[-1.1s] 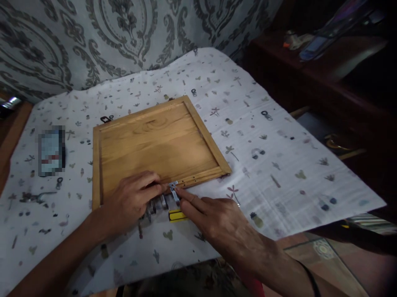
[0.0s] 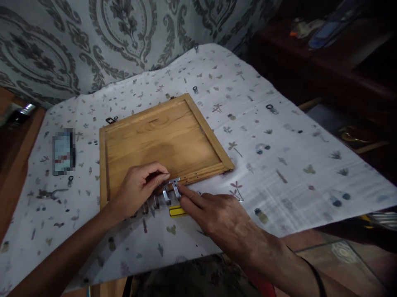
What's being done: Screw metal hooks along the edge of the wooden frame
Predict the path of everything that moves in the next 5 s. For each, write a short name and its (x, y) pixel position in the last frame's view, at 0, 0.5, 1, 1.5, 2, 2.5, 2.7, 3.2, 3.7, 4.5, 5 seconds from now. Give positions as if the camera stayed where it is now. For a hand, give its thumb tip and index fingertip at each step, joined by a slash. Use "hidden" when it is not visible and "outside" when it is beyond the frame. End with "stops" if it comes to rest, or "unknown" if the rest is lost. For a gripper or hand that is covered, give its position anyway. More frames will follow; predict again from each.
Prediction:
yellow and black screwdriver: (178, 211) (179, 211) (179, 211) (179, 211) (179, 210) (180, 209) (180, 209) (180, 209) (180, 209) (186, 204) (185, 181)
left hand: (168, 174)/(166, 180) (173, 176)/(174, 181) (176, 177)/(176, 184) (176, 177)/(176, 183) (177, 181)/(176, 188) (166, 177)/(173, 178) (162, 179)/(168, 180) (160, 180)/(177, 181) (152, 182)/(172, 184) (160, 192)/(172, 187) (161, 191)/(171, 189)
right hand: (199, 204)/(179, 201) (199, 202)/(183, 204) (200, 203)/(184, 207) (200, 204)/(183, 205) (201, 206)/(184, 206) (210, 209)/(181, 204) (210, 208)/(179, 202) (210, 208)/(178, 200) (210, 209)/(179, 203) (200, 202)/(176, 192) (183, 187)/(182, 191)

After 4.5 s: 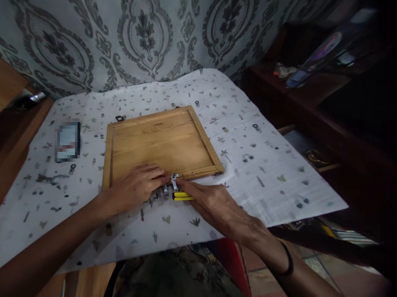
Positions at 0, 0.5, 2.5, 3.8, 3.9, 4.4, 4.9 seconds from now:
yellow and black screwdriver: (183, 196) (185, 176) (185, 155) (175, 156) (179, 156) (183, 158) (180, 160)
right hand: (195, 196)/(175, 186) (182, 180)/(181, 184) (166, 162)/(179, 164) (167, 161)/(169, 146) (166, 162)/(175, 150) (169, 162)/(172, 157) (172, 165)/(170, 155)

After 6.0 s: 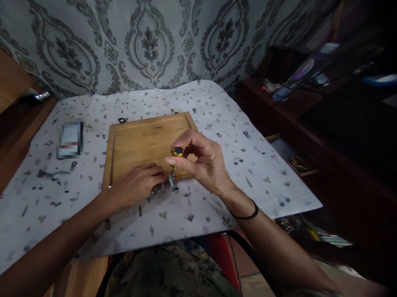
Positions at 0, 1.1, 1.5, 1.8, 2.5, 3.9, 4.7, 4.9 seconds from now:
yellow and black screwdriver: (177, 155) (177, 156) (176, 154) (177, 156) (180, 151) (177, 149) (176, 152) (177, 146)
left hand: (157, 178)/(168, 182) (173, 187)/(168, 180) (170, 186)/(167, 176) (172, 186)/(168, 174) stops
right hand: (163, 159)/(174, 154) (169, 161)/(165, 152) (166, 160)/(166, 154) (171, 162)/(162, 154) (168, 158)/(165, 154) (172, 157)/(163, 146) (171, 159)/(166, 153) (171, 155)/(167, 147)

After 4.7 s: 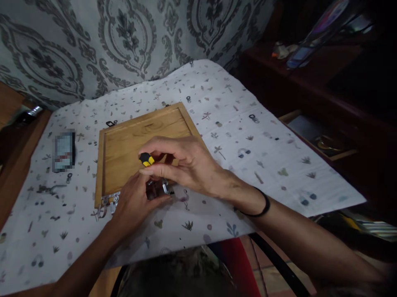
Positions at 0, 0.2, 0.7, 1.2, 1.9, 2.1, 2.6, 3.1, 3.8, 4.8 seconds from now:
yellow and black screwdriver: (147, 160) (149, 153) (151, 155) (148, 160) (156, 156) (150, 163) (149, 162) (147, 163) (143, 167) (142, 164)
left hand: (167, 191)/(158, 179) (168, 191)/(158, 179) (169, 191)/(158, 179) (168, 191)/(159, 178) (169, 191)/(158, 180) (169, 191)/(160, 179) (166, 191)/(164, 176) (166, 191)/(168, 180) (169, 191)/(165, 183) (169, 192)/(165, 184)
right hand: (138, 171)/(135, 164) (140, 166)/(136, 156) (132, 169)/(144, 164) (132, 172)/(145, 169) (142, 166)/(135, 158) (133, 170)/(141, 171) (138, 172)/(137, 170) (135, 174)/(136, 172) (123, 182)/(144, 174) (127, 173)/(140, 173)

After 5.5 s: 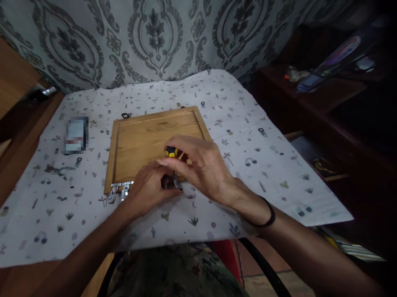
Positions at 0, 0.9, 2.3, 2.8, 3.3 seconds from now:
left hand: (179, 187)/(173, 181) (179, 189)/(174, 179) (112, 191)/(119, 188) (43, 200)/(55, 193) (55, 186)/(68, 180)
right hand: (158, 156)/(165, 157) (192, 183)/(180, 184) (201, 180)/(184, 178) (201, 180)/(191, 182) (201, 178)/(185, 180)

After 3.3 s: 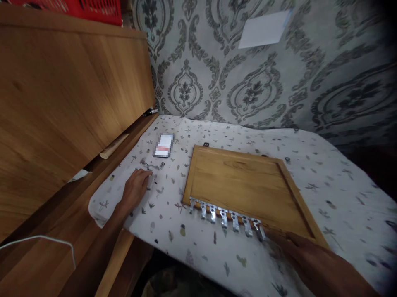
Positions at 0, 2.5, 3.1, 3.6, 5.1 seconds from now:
left hand: (147, 176)/(153, 175) (157, 180)/(157, 187) (210, 196)/(206, 195) (203, 197)/(198, 198) (262, 221)/(263, 227)
right hand: (292, 243)/(262, 233) (284, 244)/(257, 228) (294, 251)/(261, 231) (291, 253)/(261, 232) (292, 254)/(260, 229)

